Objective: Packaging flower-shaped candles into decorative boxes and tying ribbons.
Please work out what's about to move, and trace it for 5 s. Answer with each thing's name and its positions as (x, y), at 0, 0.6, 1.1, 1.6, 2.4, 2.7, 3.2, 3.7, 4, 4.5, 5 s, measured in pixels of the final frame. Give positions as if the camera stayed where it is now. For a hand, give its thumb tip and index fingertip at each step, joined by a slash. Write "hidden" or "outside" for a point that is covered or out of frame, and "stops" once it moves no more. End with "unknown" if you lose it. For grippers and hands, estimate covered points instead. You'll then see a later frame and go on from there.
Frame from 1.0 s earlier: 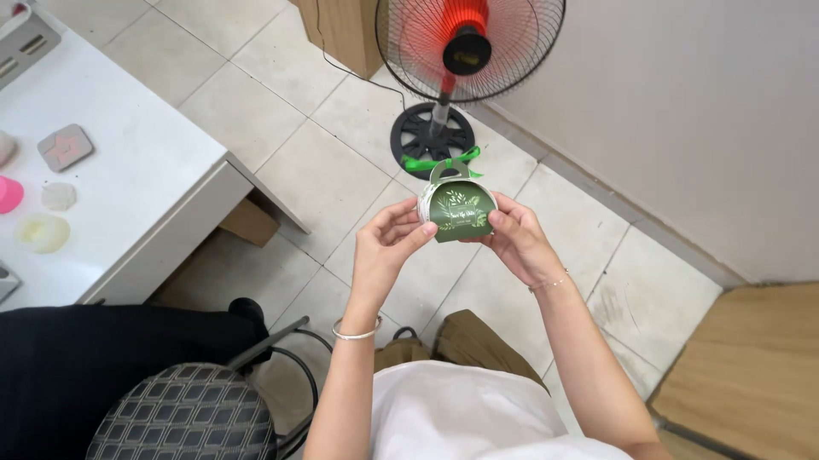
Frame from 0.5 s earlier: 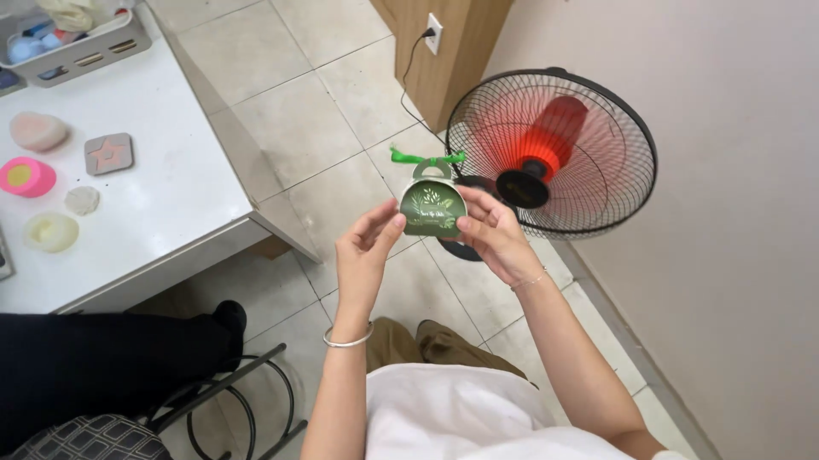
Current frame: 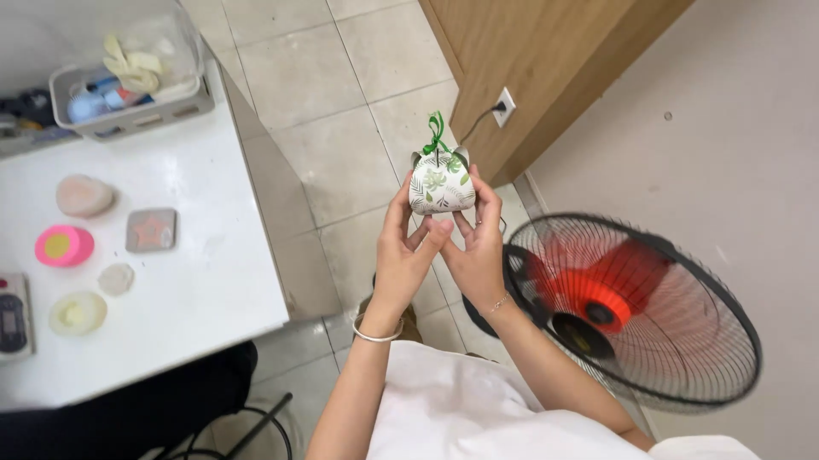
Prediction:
green and white gift box with ribbon: (442, 183) (403, 145) (363, 110) (350, 70) (340, 28) (337, 7) outside outside outside outside outside
left hand: (447, 222)/(414, 176) (388, 142)/(371, 128) (321, 104)/(340, 104) (326, 67)/(330, 67) (320, 33)/(317, 36) (316, 8)/(316, 13) outside outside outside outside outside
right hand: (428, 226)/(471, 179) (420, 177)/(406, 153) (426, 76)/(417, 68) (368, 65)/(363, 51) (360, 12)/(353, 11) outside outside outside outside outside outside

